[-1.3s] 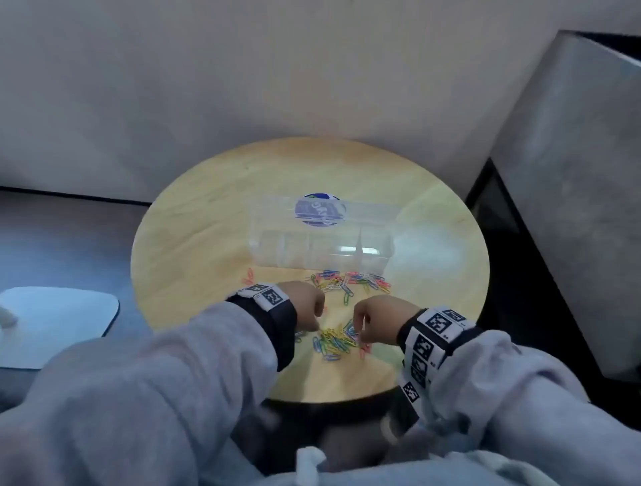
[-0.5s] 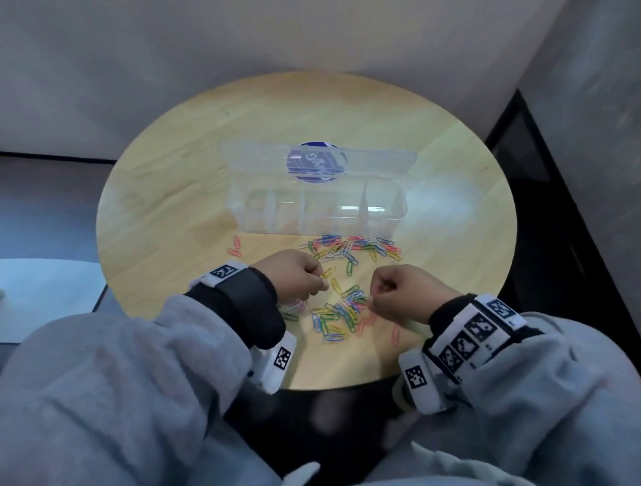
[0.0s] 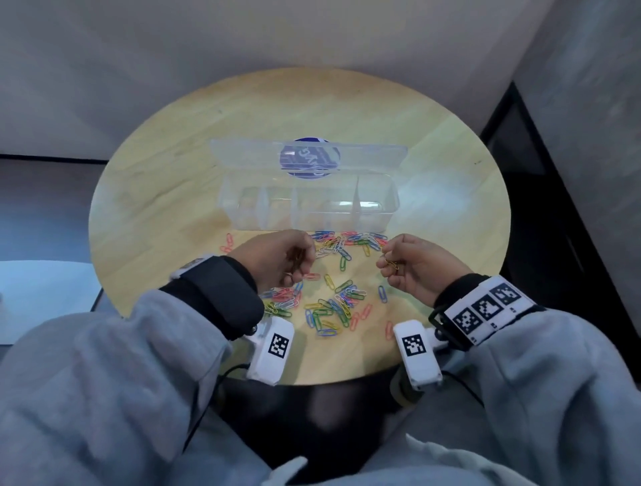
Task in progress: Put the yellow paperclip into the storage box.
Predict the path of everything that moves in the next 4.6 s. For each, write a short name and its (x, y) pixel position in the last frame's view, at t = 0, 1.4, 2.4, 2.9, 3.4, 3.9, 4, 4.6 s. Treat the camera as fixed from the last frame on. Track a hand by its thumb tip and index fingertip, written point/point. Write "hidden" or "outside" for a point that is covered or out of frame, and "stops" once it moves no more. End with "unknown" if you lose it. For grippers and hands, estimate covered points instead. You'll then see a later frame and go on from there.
left hand: (305, 246)/(310, 258) (312, 265)/(308, 257) (337, 231)/(327, 226) (329, 263)/(354, 264) (346, 304)/(355, 297) (346, 299)/(346, 295) (345, 286)/(342, 284) (305, 244)/(321, 240)
right hand: (387, 259)/(390, 250) (347, 281)/(348, 282) (405, 232)/(410, 237) (397, 255)/(388, 253) (397, 258)/(394, 259) (391, 251)/(389, 245) (393, 249)/(380, 249) (374, 253)/(365, 255)

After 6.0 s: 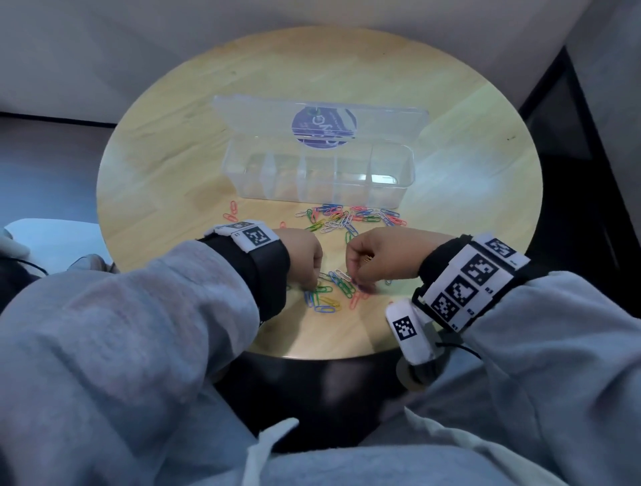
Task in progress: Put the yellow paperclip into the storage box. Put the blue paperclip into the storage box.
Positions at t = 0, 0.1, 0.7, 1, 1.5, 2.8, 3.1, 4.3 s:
bunch of yellow paperclips: hidden hidden hidden hidden hidden (407, 210) (421, 181) (384, 177)
left hand: (312, 281)/(313, 279) (306, 279)/(308, 280) (298, 252)/(290, 245) (299, 249)/(290, 242) (304, 234)/(299, 222) (334, 286)/(332, 286) (349, 207)/(348, 205) (343, 220)/(356, 219)
right hand: (360, 277)/(355, 280) (349, 286)/(347, 280) (339, 297)/(330, 290) (327, 303)/(329, 285) (340, 293)/(338, 293) (397, 202)/(388, 199) (416, 164)/(406, 164) (401, 218)/(395, 220)

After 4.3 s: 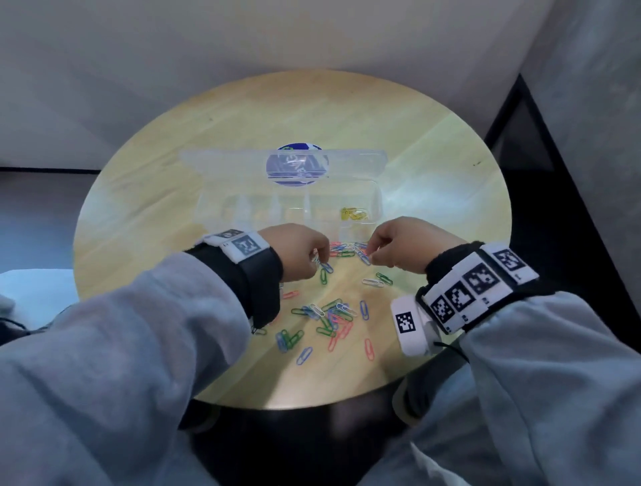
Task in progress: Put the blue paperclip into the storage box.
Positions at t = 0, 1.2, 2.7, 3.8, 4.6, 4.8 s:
left hand: (315, 260)/(329, 256) (319, 269)/(317, 267) (311, 313)/(313, 307) (293, 263)/(295, 259) (292, 305)/(300, 304) (272, 333)/(285, 326)
right hand: (372, 254)/(367, 256) (358, 268)/(351, 262) (369, 305)/(366, 309) (374, 254)/(363, 249) (380, 278)/(373, 276) (374, 280)/(373, 277)

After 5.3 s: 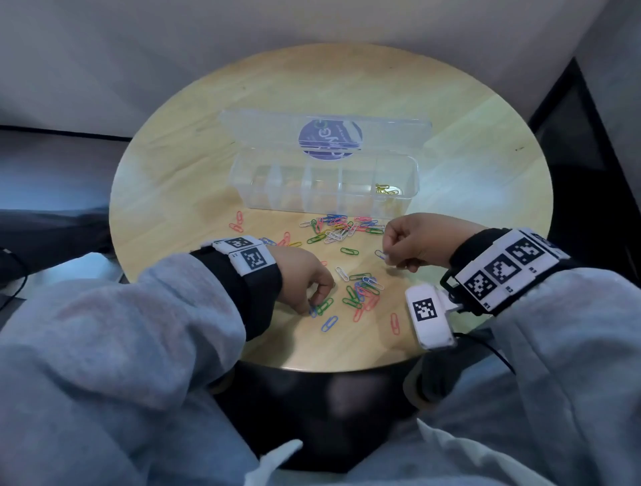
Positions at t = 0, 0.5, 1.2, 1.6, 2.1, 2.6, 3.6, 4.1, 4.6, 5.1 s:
small bunch of blue paperclips: hidden hidden hidden hidden (302, 271) (308, 266) (323, 253) hidden hidden hidden
left hand: (313, 310)/(317, 302) (319, 307)/(322, 300) (323, 298)/(324, 291) (320, 293)/(319, 288) (311, 266)/(331, 283) (339, 326)/(323, 311) (329, 239)/(336, 254) (350, 289)/(362, 285) (353, 292)/(351, 288) (342, 271)/(342, 265)
right hand: (391, 262)/(387, 255) (379, 270)/(379, 270) (363, 274)/(357, 280) (369, 280)/(362, 284) (376, 279)/(369, 275) (379, 281)/(373, 275) (386, 261)/(390, 259) (401, 226)/(394, 233) (389, 228)/(393, 235) (387, 228)/(394, 236)

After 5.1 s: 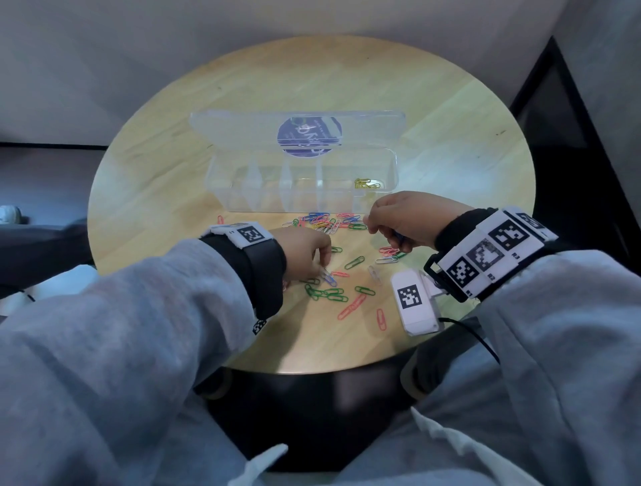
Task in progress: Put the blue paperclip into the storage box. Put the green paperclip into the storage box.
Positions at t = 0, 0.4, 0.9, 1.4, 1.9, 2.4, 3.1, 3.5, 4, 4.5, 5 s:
bunch of blue paperclips: (400, 238) (393, 231) (385, 222) (364, 172) (330, 183) stops
blue paperclip: (330, 280) (330, 279) (335, 249) (335, 157) (346, 183) stops
left hand: (326, 269)/(326, 264) (335, 279)/(329, 269) (329, 256)/(325, 251) (337, 164)/(328, 157) (335, 156)/(340, 147) (331, 240)/(340, 237) (327, 250)/(333, 243) (323, 254)/(327, 252) (332, 232)/(344, 228) (347, 246)/(349, 248) (356, 270)/(354, 264)
right hand: (368, 223)/(374, 232) (364, 225)/(372, 237) (381, 217)/(365, 214) (367, 163)/(353, 147) (361, 155)/(344, 141) (379, 238)/(374, 230) (375, 239)/(352, 227) (374, 247)/(366, 250) (375, 251)/(366, 248) (380, 254)/(378, 252) (425, 224)/(421, 232)

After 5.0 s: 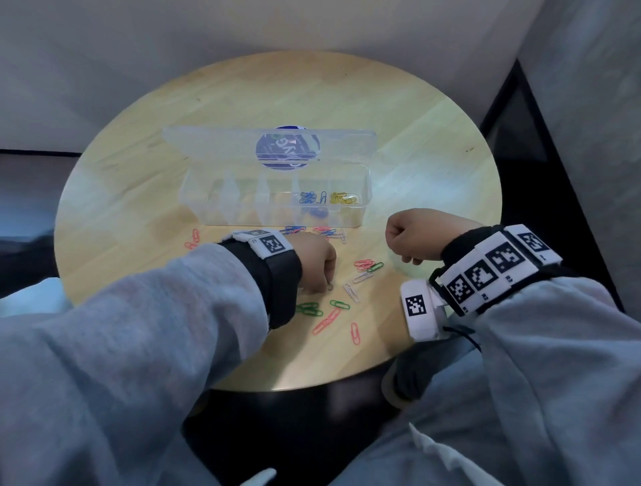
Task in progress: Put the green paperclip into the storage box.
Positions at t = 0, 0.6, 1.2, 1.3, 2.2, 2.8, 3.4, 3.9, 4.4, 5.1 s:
left hand: (331, 284)/(329, 278) (304, 262)/(300, 253) (286, 254)/(308, 255) (305, 261)/(310, 268) (313, 308)/(313, 303) (294, 273)/(286, 265) (276, 273)/(274, 275) (278, 293)/(280, 286) (273, 288)/(274, 287) (280, 264)/(278, 261)
right hand: (397, 238)/(393, 247) (385, 270)/(384, 273) (361, 266)/(340, 263) (361, 268)/(343, 276) (340, 301)/(336, 302) (332, 271)/(326, 270) (305, 296)/(321, 288) (299, 298)/(326, 290) (301, 289)/(312, 290) (314, 295)/(319, 296)

